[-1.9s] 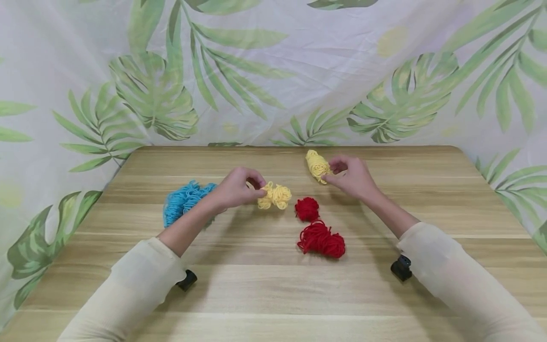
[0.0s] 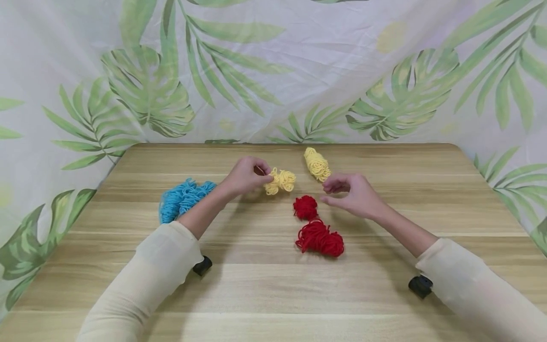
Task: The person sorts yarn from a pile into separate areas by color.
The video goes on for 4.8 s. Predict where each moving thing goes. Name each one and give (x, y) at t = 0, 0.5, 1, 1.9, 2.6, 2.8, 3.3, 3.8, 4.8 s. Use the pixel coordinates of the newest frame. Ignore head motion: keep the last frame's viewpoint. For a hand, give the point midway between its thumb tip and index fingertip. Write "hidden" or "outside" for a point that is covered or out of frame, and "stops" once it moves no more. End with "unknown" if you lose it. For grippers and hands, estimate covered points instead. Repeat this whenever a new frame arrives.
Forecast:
loose yellow yarn bundle: (281, 181) (282, 179) (284, 176) (289, 172) (295, 170) stops
large red yarn bundle: (320, 238) (320, 238) (320, 238) (320, 238) (321, 238) (321, 238) (326, 231) (332, 219) (344, 207)
left hand: (261, 179) (262, 176) (264, 173) (270, 170) (276, 169) stops
right hand: (312, 193) (309, 209) (309, 222) (310, 235) (312, 233) (313, 233) (318, 225) (324, 215) (337, 203)

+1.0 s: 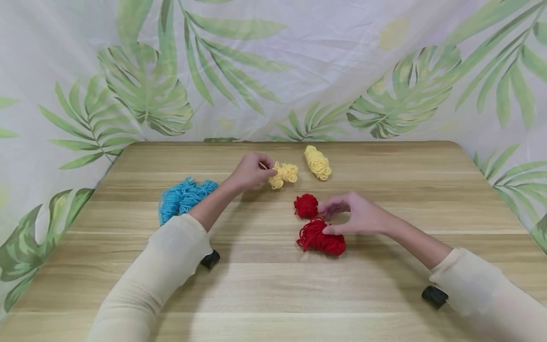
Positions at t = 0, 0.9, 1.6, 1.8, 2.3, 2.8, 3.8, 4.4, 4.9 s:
loose yellow yarn bundle: (285, 175) (290, 171) (295, 169) stops
large red yarn bundle: (321, 238) (321, 237) (322, 237) (323, 237) (327, 230) (333, 218) (345, 206) (352, 201) (359, 199)
left hand: (264, 172) (271, 169) (277, 168) (278, 168) (279, 168) (279, 168) (276, 169) (276, 172) (281, 177)
right hand: (310, 221) (311, 234) (314, 232) (314, 232) (319, 224) (326, 214) (339, 202) (345, 199) (352, 196)

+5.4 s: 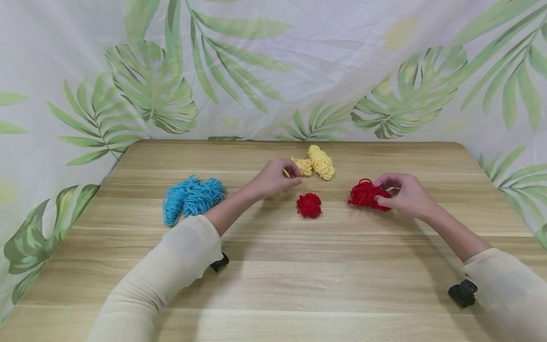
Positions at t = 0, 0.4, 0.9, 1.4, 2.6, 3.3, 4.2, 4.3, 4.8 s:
large red yarn bundle: (369, 196) (374, 193) (380, 190) (387, 189) (399, 187) (408, 185) (413, 187) stops
left hand: (289, 180) (292, 184) (296, 187) (297, 190) (300, 200) (300, 203) stops
right hand: (363, 194) (368, 191) (375, 188) (382, 188) (393, 185) (402, 184) (407, 186) stops

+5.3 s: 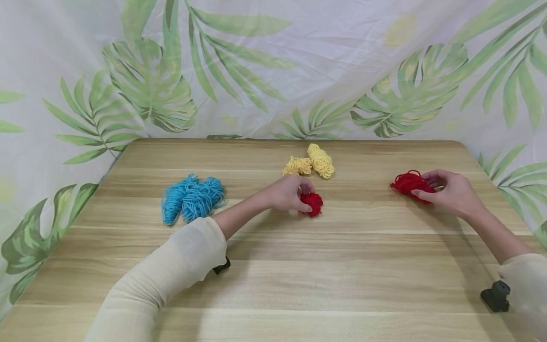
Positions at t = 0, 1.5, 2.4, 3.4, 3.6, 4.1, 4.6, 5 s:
small red yarn ball: (311, 204) (324, 204) (338, 204) (355, 203) (360, 202) (369, 202) (376, 202) (382, 199)
left hand: (301, 202) (313, 201) (326, 202) (343, 201) (347, 200) (356, 200) (364, 199) (369, 196)

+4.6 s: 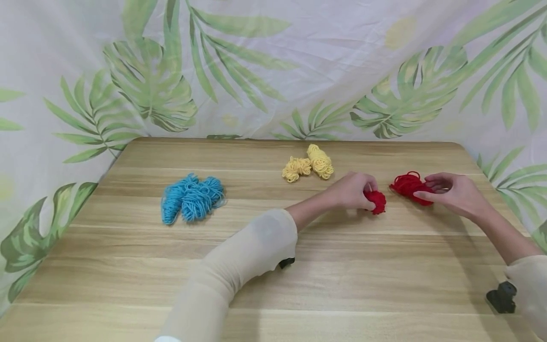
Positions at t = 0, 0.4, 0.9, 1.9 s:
small red yarn ball: (375, 202) (381, 200) (383, 201) (390, 198)
left hand: (363, 199) (368, 197) (372, 199) (380, 196)

